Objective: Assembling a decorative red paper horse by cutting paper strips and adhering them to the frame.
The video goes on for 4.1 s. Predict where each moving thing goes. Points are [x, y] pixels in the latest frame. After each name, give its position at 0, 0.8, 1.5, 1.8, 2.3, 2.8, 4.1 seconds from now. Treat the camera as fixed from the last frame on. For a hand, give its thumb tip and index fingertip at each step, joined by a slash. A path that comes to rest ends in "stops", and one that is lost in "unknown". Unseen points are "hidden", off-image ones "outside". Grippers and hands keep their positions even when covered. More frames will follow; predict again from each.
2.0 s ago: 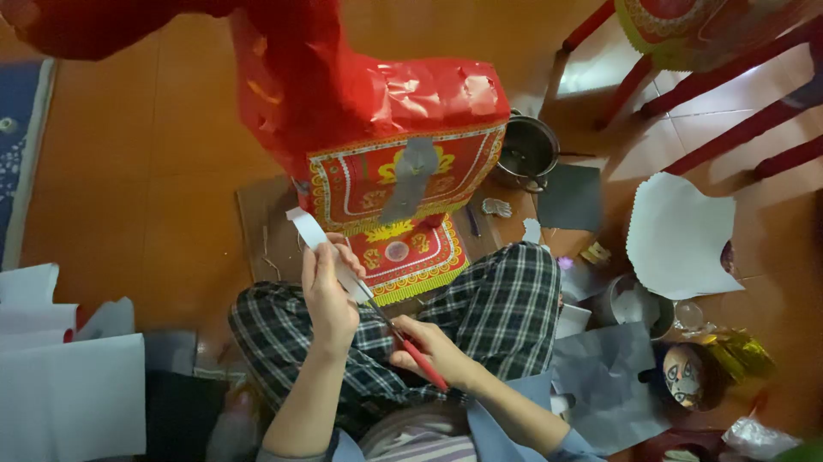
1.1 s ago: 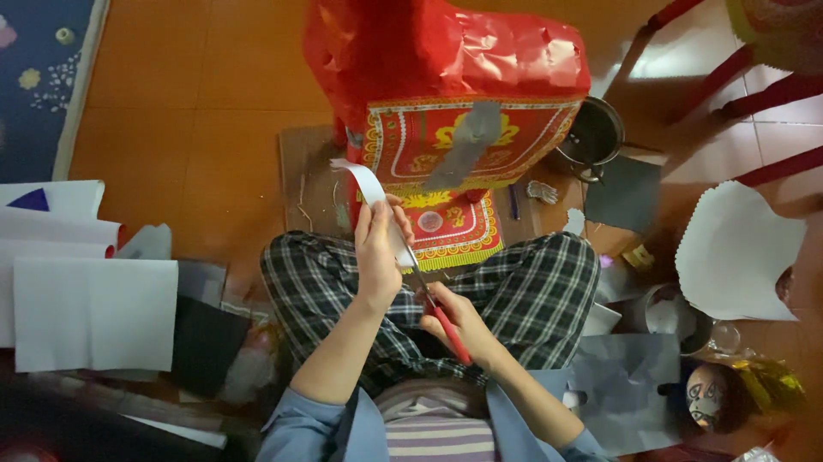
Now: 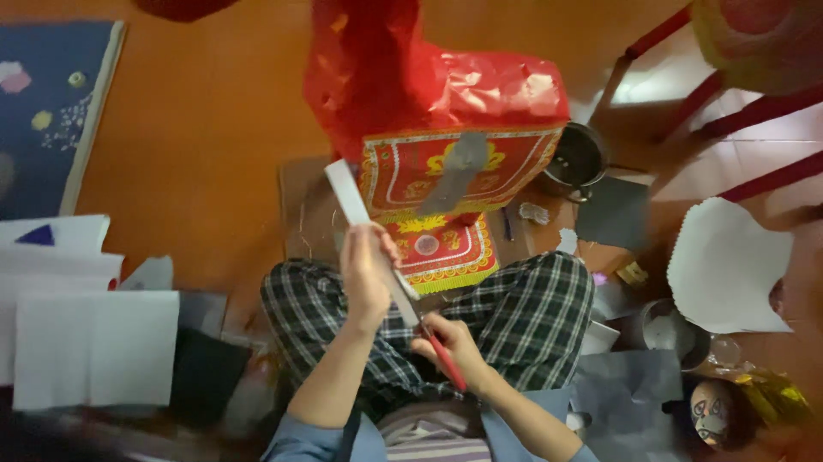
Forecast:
white fringed paper strip: [369, 241] [383, 275] [392, 290] [392, 289] [393, 288] [396, 292] [423, 290]
left hand: [367, 229]/[385, 234] [355, 221]/[372, 233] [350, 221]/[358, 212] [354, 221]/[357, 210] [354, 220]/[359, 213] [362, 222]/[366, 220] [411, 243]/[410, 248]
right hand: [409, 344]/[426, 344] [404, 337]/[412, 329] [410, 333]/[420, 336] [410, 331]/[418, 337] [412, 331]/[416, 333] [408, 330]/[419, 332] [421, 316]/[431, 321]

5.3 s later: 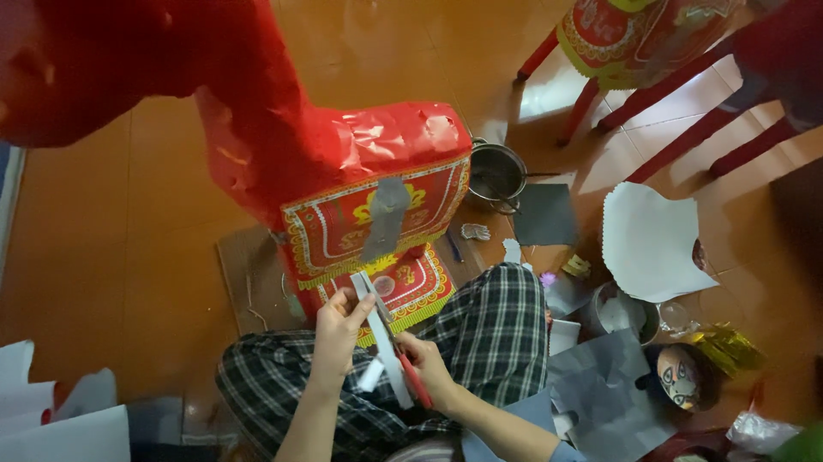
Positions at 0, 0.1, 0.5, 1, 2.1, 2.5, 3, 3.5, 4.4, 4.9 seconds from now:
red-handled scissors: [400, 353] [402, 355] [410, 338] [415, 321] [448, 348] [442, 340] [447, 348] [445, 348] stops
white fringed paper strip: [381, 331] [370, 327] [371, 308] [381, 295] [397, 214] [398, 213] [410, 234] [416, 257] [420, 280] [415, 275]
left hand: [372, 296]/[367, 300] [367, 294]/[367, 296] [374, 308]/[387, 313] [380, 323]/[389, 336] [395, 220]/[415, 227] [400, 226]/[420, 235] [400, 215]/[422, 231] [403, 221]/[420, 236] [407, 244]/[426, 258] [407, 251]/[407, 253]
right hand: [386, 355]/[400, 361] [383, 358]/[405, 361] [392, 343]/[405, 347] [399, 325]/[401, 325] [435, 361]/[429, 353] [427, 349]/[420, 331] [427, 355]/[436, 347] [425, 358]/[446, 356] [424, 349]/[436, 353] [425, 349]/[431, 352]

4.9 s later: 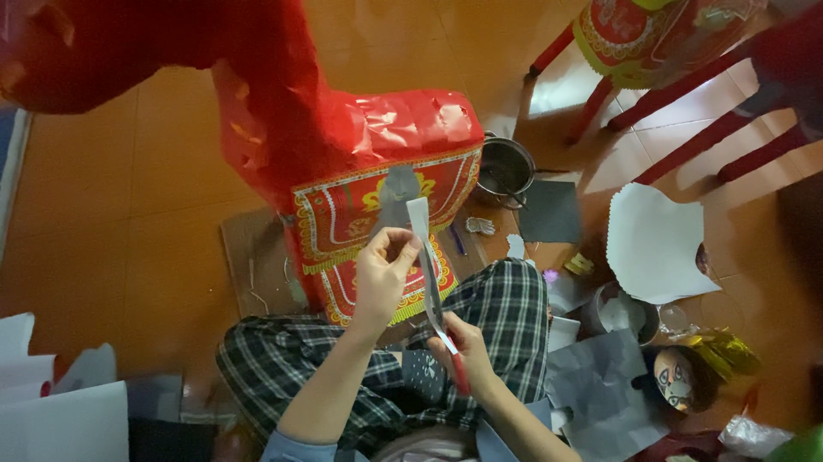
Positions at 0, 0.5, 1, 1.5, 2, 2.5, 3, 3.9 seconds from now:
red-handled scissors: [446, 334] [449, 327] [450, 329] [453, 324] [439, 327] [433, 334] [526, 366] [546, 309]
white fringed paper strip: [426, 263] [437, 281] [433, 283] [441, 284] [428, 279] [422, 280] [363, 286] [398, 339]
left hand: [418, 239]/[419, 241] [436, 261]/[434, 263] [428, 242]/[428, 245] [437, 258]/[439, 261] [420, 259]/[419, 262] [411, 267]/[406, 271] [342, 267]/[351, 267] [381, 289]/[392, 300]
right hand: [431, 338]/[436, 341] [432, 329]/[440, 335] [428, 329]/[445, 340] [430, 323]/[434, 328] [419, 326]/[434, 336] [406, 335]/[421, 332] [497, 372]/[482, 349] [528, 312]/[529, 300]

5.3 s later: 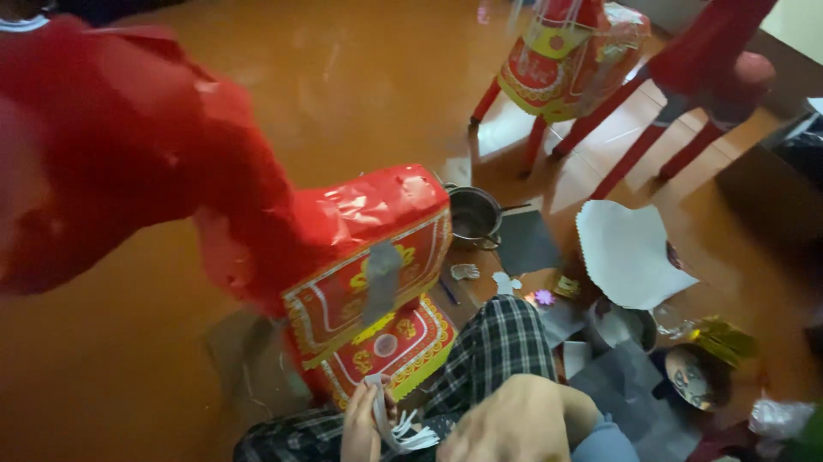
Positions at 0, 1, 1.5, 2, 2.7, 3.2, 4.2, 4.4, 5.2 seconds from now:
white fringed paper strip: [396, 421] [396, 416] [366, 408] [400, 415] [402, 384] [257, 323] [223, 259] [225, 256] [225, 248]
white fringed paper strip: hidden hidden hidden outside [213, 443] outside stops
left hand: [374, 385]/[387, 380] [377, 389]/[384, 378] [337, 392]/[356, 384] outside [217, 436]/[195, 430] [88, 410]/[27, 370] [159, 191]/outside [150, 192]/outside outside/[172, 379]
right hand: [502, 456]/[456, 461] [386, 386]/[399, 388] [379, 400]/[379, 400] [421, 372]/[420, 364] [407, 350]/[401, 353] [244, 269]/[245, 266] [170, 190]/[179, 117] [172, 190]/[187, 59] [397, 260]/[392, 243]

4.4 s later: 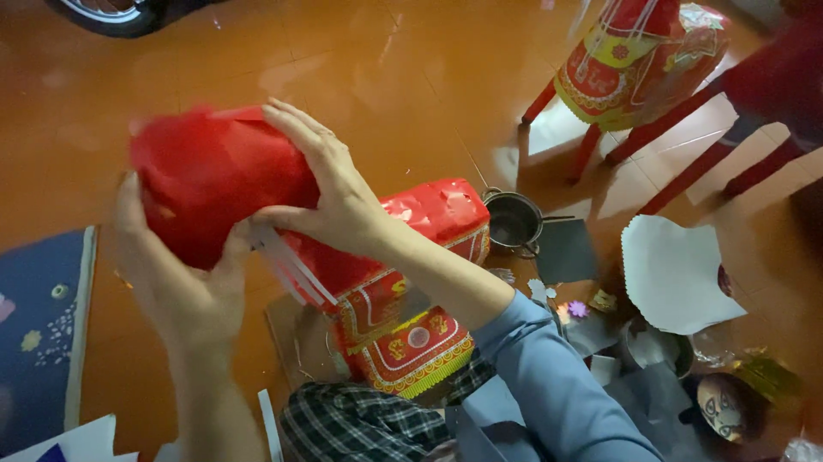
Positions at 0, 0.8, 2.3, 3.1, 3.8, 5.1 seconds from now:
small silver paper cutout: [538, 290] [538, 290] [538, 290] [538, 293] [465, 336] [506, 233]
left hand: [242, 221]/[132, 180] [227, 416]/[242, 348] [352, 395]/[348, 408] [365, 388]/[363, 396] [466, 344]/[466, 338] [454, 403]/[432, 375]
right hand: [257, 217]/[273, 116] [431, 269]/[428, 253] [548, 294]/[550, 295] [546, 297]/[545, 294] [469, 344]/[469, 338] [494, 236]/[489, 238]

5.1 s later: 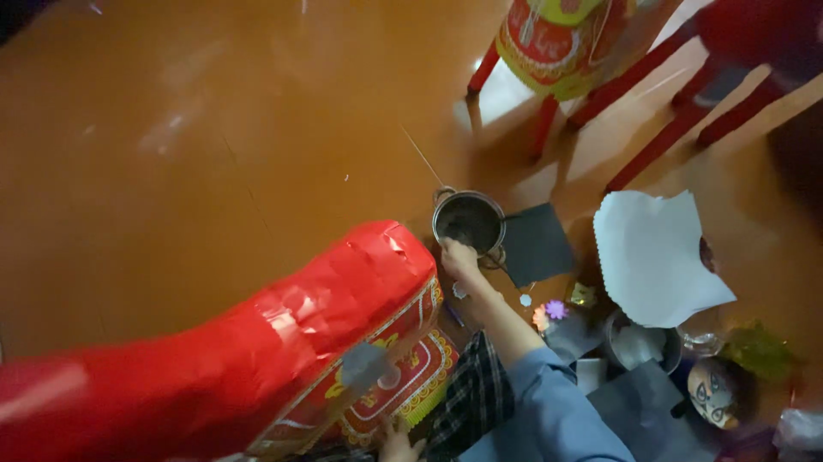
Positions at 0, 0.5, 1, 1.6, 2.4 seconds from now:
small silver paper cutout: [455, 239] [439, 356] outside outside outside
left hand: [426, 441]/[400, 411] [403, 421]/[395, 394] outside outside outside
right hand: [444, 245]/[439, 245] [450, 349]/[434, 339] outside/[327, 444] outside outside

